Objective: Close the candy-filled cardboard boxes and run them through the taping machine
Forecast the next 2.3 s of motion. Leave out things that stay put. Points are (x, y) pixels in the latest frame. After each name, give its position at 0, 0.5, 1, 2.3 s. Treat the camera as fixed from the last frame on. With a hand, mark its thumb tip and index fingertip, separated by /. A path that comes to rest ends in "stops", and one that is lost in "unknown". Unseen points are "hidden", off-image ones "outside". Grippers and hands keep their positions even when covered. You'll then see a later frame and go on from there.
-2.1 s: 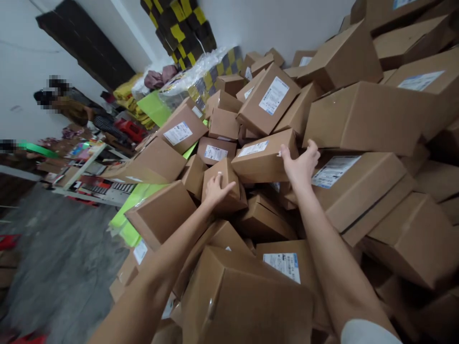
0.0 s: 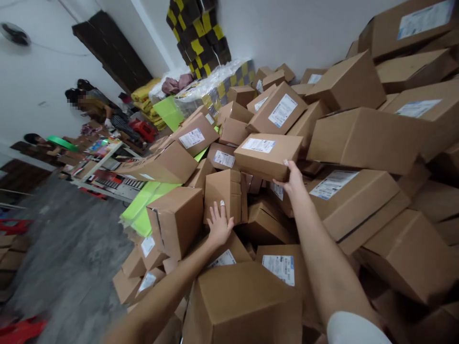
sealed cardboard box with white label: (268, 156) (240, 151) (241, 154) (244, 156)
taped cardboard box with shipping label: (355, 205) (355, 205) (355, 205) (338, 205)
left hand: (230, 218)/(221, 204) (230, 218)/(222, 204) (231, 209)/(224, 197) (310, 204)/(293, 199)
right hand: (284, 161)/(286, 162) (251, 154)/(262, 152) (250, 159)/(261, 162) (357, 177)/(384, 179)

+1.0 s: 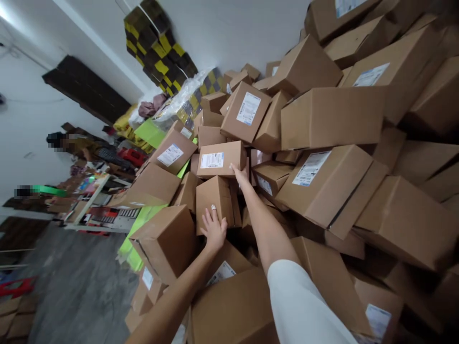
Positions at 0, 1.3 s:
taped cardboard box with shipping label: (330, 186) (321, 189)
left hand: (223, 218)/(214, 207) (295, 195)/(281, 192)
right hand: (231, 162)/(244, 162) (331, 157)/(359, 152)

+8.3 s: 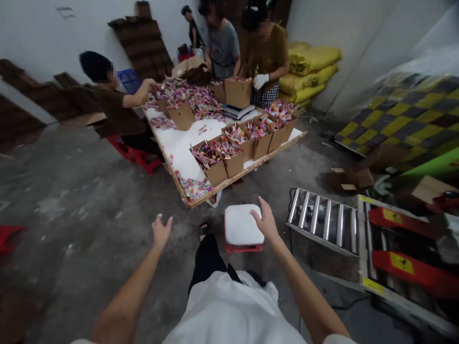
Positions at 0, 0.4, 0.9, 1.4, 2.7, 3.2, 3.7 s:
left hand: (171, 218)/(161, 215) (186, 161)/(184, 148) (199, 158)/(200, 158) (208, 164)/(208, 165) (209, 167)/(208, 157) (206, 157)/(208, 157) (209, 159)/(203, 151)
right hand: (253, 210)/(257, 198) (206, 182)/(219, 174) (195, 170)/(208, 164) (209, 166)/(214, 167) (213, 155)/(214, 163) (208, 166)/(218, 161) (205, 169)/(213, 164)

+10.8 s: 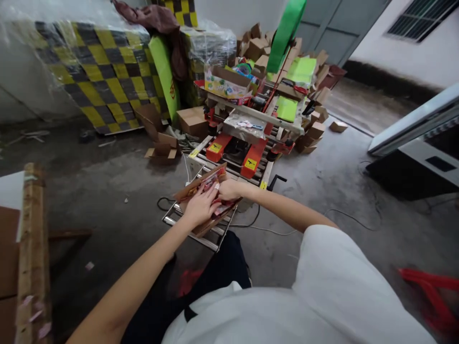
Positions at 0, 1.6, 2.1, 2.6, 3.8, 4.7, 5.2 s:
candy-filled cardboard box: (206, 201) (210, 205) (214, 205) (211, 205) (213, 189) hidden hidden
cardboard box of green and pink candy: (7, 320) (7, 320) (7, 320) (7, 320) (7, 320) hidden (111, 262)
left hand: (218, 203)/(219, 187) (194, 177)/(203, 177) (212, 193)/(211, 181) (211, 194)/(213, 183) outside unknown

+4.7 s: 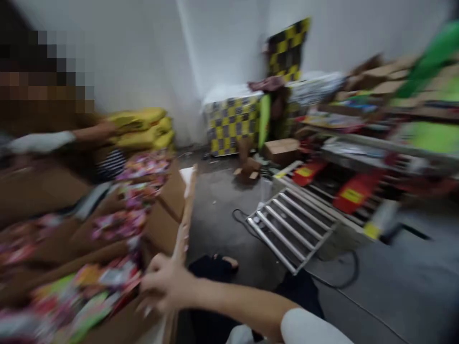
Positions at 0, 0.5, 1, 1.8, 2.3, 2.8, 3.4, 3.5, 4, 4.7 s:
cardboard box of green and pink candy: (79, 301) (238, 212) (279, 209) (283, 209) (290, 204) (295, 209) (294, 209) (297, 210) (299, 205) (306, 184)
right hand: (137, 313)/(144, 298) (270, 210)/(273, 198) (296, 184)/(303, 180) (292, 186)/(292, 189) (296, 202)/(305, 195) (300, 200)/(305, 190) (292, 197)/(303, 188) (294, 198)/(307, 188) (273, 226)/(289, 204) (234, 226)/(232, 215)

